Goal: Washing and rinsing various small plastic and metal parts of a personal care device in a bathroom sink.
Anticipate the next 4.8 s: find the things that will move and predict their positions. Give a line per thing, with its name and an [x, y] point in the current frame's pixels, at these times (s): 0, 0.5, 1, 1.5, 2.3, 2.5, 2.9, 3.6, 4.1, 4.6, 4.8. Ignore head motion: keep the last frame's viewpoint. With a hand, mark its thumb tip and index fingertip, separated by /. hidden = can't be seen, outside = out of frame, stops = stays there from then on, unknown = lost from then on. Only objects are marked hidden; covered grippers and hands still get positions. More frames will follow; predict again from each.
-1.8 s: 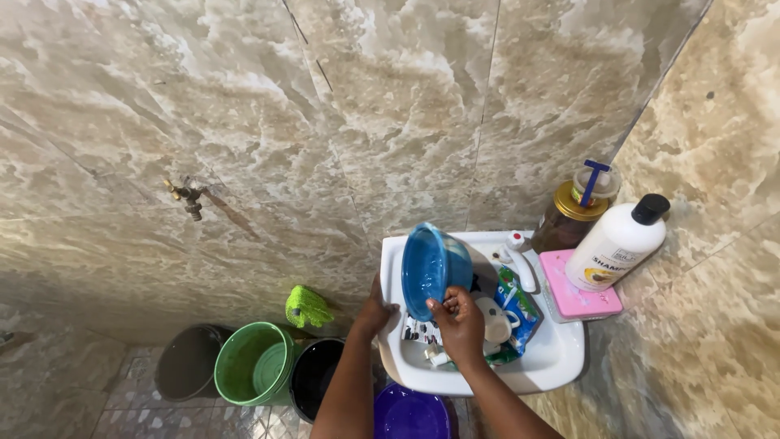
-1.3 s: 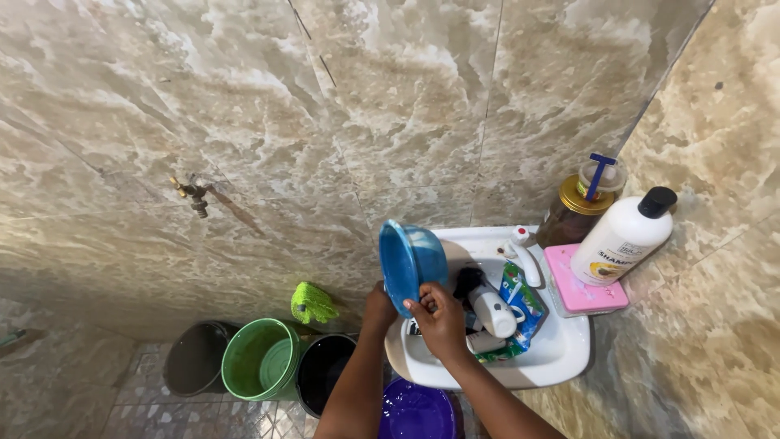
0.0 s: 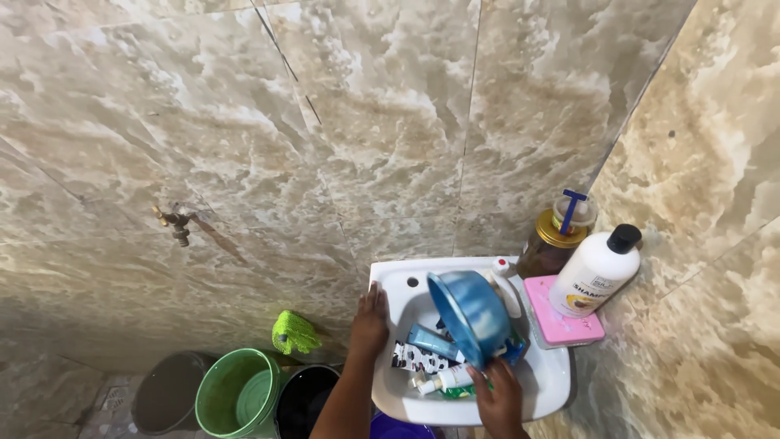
blue plastic bowl: [469, 316] [462, 341] [473, 346] [465, 349] [470, 339] [469, 339] [462, 343] [312, 404] [294, 430] [324, 435] [336, 426]
left hand: [378, 312]/[383, 289] [393, 337]/[383, 311] [402, 358]/[388, 326] [398, 365]/[388, 334] [404, 390]/[390, 353] [406, 396]/[389, 359] [398, 420]/[382, 385] outside/[269, 432] outside outside outside
right hand: [471, 367]/[477, 366] [481, 392]/[482, 377] [486, 395]/[487, 387] [480, 397]/[483, 388] [485, 387]/[489, 378] [485, 386]/[487, 377] [485, 385]/[489, 364] [352, 411]/[355, 405] [323, 417]/[331, 411] [346, 417]/[353, 413] [356, 411]/[363, 408]

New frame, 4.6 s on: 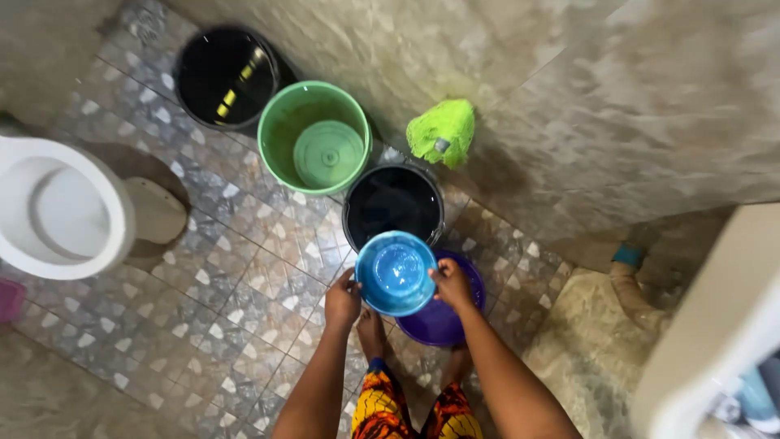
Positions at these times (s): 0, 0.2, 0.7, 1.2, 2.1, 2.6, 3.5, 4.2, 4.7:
blue plastic bowl: [396, 273] [395, 260] [414, 207] [420, 192] [421, 210] [409, 235] [527, 319] [681, 358] [695, 341]
left hand: [359, 283]/[353, 267] [364, 269]/[360, 256] [386, 226]/[377, 210] [387, 225]/[383, 214] [386, 230]/[383, 222] [390, 233]/[385, 227] [496, 348]/[474, 298] [657, 392]/[627, 313] [674, 380]/[633, 313]
right hand: [428, 268]/[434, 266] [424, 257]/[429, 256] [433, 221]/[439, 221] [433, 213]/[434, 211] [438, 226]/[440, 225] [431, 257]/[434, 250] [570, 350]/[563, 332] [655, 296]/[647, 296] [659, 237]/[657, 222]

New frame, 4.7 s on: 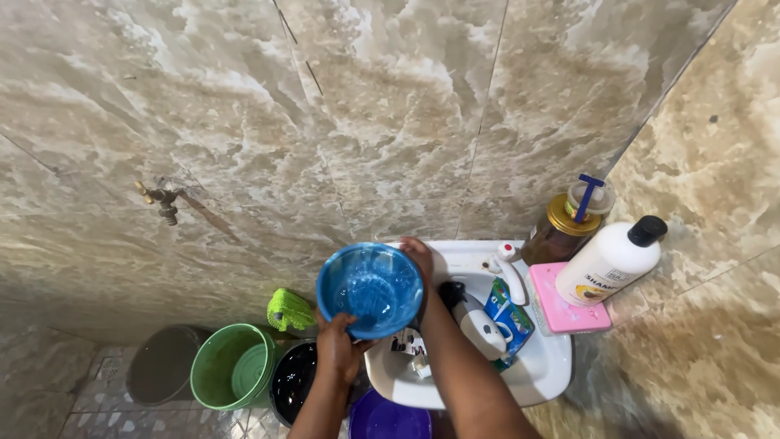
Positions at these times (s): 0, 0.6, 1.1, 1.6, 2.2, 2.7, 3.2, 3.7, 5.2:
blue plastic bowl: [369, 290] [335, 312] [331, 317] [340, 320] [344, 320] [335, 321] [326, 324] [345, 330] [491, 341]
left hand: [350, 318]/[331, 297] [314, 343]/[298, 321] [310, 349]/[294, 322] [319, 351]/[296, 320] [328, 349]/[301, 327] [316, 354]/[297, 329] [310, 355]/[282, 331] [329, 361]/[302, 329] [425, 316]/[435, 314]
right hand: [408, 244]/[407, 236] [418, 276]/[448, 245] [376, 284]/[397, 257] [385, 330]/[394, 289] [399, 283]/[391, 280] [387, 284]/[417, 257] [385, 297]/[385, 272] [392, 307]/[386, 288] [522, 361]/[523, 339]

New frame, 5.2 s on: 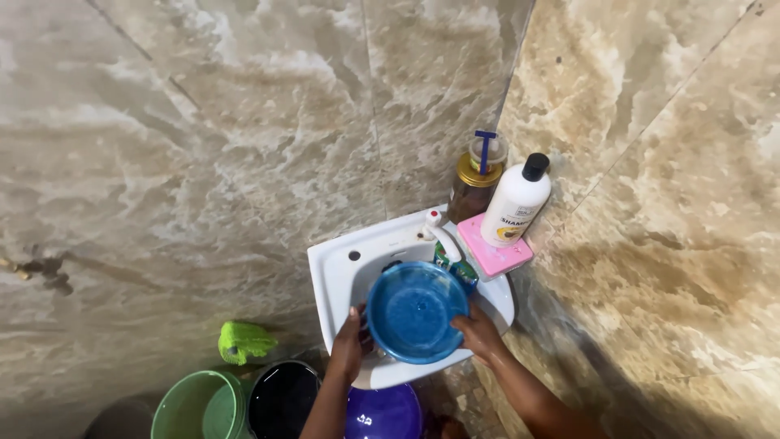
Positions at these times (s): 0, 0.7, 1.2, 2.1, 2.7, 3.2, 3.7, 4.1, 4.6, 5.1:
blue plastic bowl: [418, 312] [441, 301] [400, 316] [380, 314] [399, 302] stops
black-and-white patterned tube: hidden [386, 311] [332, 269] [337, 293] [340, 265] [380, 229] [409, 235] [469, 248] [482, 260] [514, 260]
black scrubbing cloth: [378, 280] [378, 280] hidden hidden hidden hidden [384, 269] [420, 257] [433, 276] [433, 269]
left hand: [354, 310]/[366, 305] [364, 327]/[375, 318] [316, 296]/[304, 290] [333, 322]/[329, 320] [329, 323]/[327, 321] [340, 319]/[339, 317] [345, 317]/[345, 313] [368, 274]/[381, 278] [412, 264]/[430, 262] [418, 255]/[440, 261]
right hand: [452, 321]/[449, 301] [473, 318]/[475, 292] [432, 331]/[433, 308] [403, 322]/[416, 304] [393, 278]/[384, 270] [384, 287]/[383, 290] [394, 268]/[386, 261] [435, 257]/[430, 244] [440, 278]/[434, 262] [435, 281]/[437, 270]

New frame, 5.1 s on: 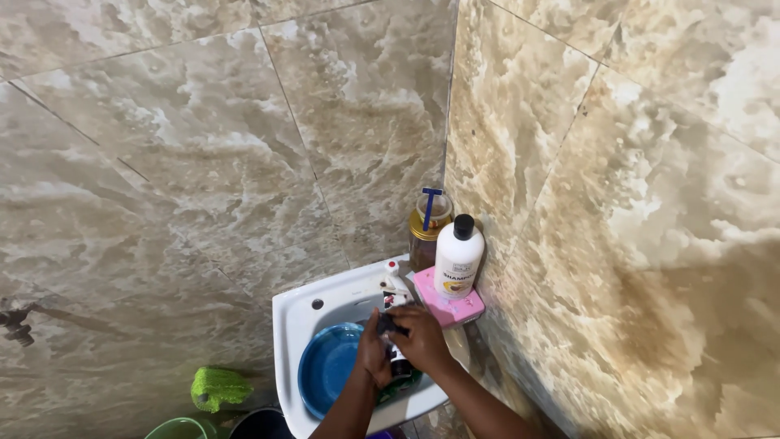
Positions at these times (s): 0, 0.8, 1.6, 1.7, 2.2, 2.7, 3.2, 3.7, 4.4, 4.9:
black-and-white patterned tube: [395, 335] [378, 322] [392, 313] [394, 316] [396, 315] [398, 316] [395, 315] [400, 315] stops
black scrubbing cloth: [390, 324] [377, 340] [399, 276] [402, 279] [398, 277] [401, 280] [403, 277] [405, 275] [410, 278] [411, 271]
left hand: [376, 310]/[400, 315] [362, 313]/[374, 327] [411, 324]/[376, 295] [409, 330]/[378, 297] [406, 335]/[382, 296] [405, 335]/[384, 293] [404, 337]/[380, 295] [405, 339]/[386, 294] stops
right hand: [388, 337]/[391, 326] [385, 357]/[383, 341] [391, 284]/[399, 275] [396, 282]/[402, 274] [392, 289]/[400, 276] [397, 293]/[402, 274] [400, 287]/[400, 270] [398, 287]/[407, 270] [403, 293]/[408, 275] [405, 278]/[406, 264]

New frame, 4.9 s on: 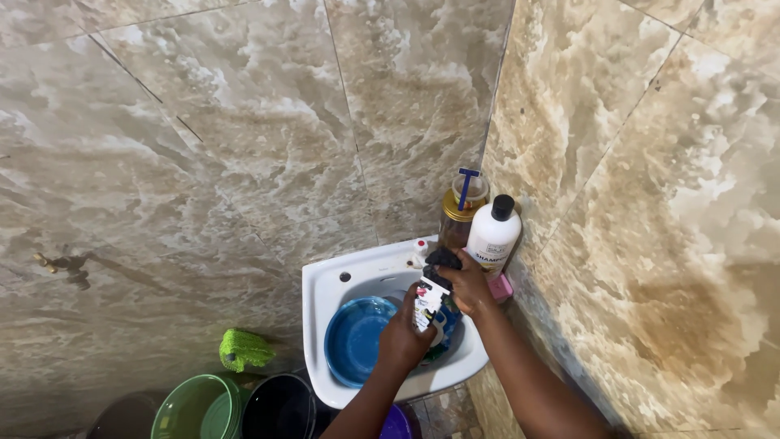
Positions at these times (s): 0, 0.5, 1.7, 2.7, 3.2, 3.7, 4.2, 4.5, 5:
black-and-white patterned tube: [428, 305] [423, 326] [392, 312] [350, 297] [293, 312] [352, 287] [393, 259] stops
black scrubbing cloth: [441, 262] [423, 279] [427, 322] [434, 328] stops
left hand: [433, 331]/[416, 283] [408, 293]/[429, 306] [393, 295]/[405, 298] [345, 283]/[350, 272] [291, 299]/[295, 291] [351, 274]/[357, 268] [399, 245]/[401, 243] [398, 248]/[398, 247] [395, 246]/[397, 240]
right hand: [435, 269]/[437, 254] [419, 288]/[425, 276] [423, 343]/[423, 321] [413, 339]/[415, 323] [386, 314]/[383, 317] [367, 242]/[364, 246] [374, 220]/[365, 219] [383, 229]/[382, 228] [380, 236]/[377, 237]

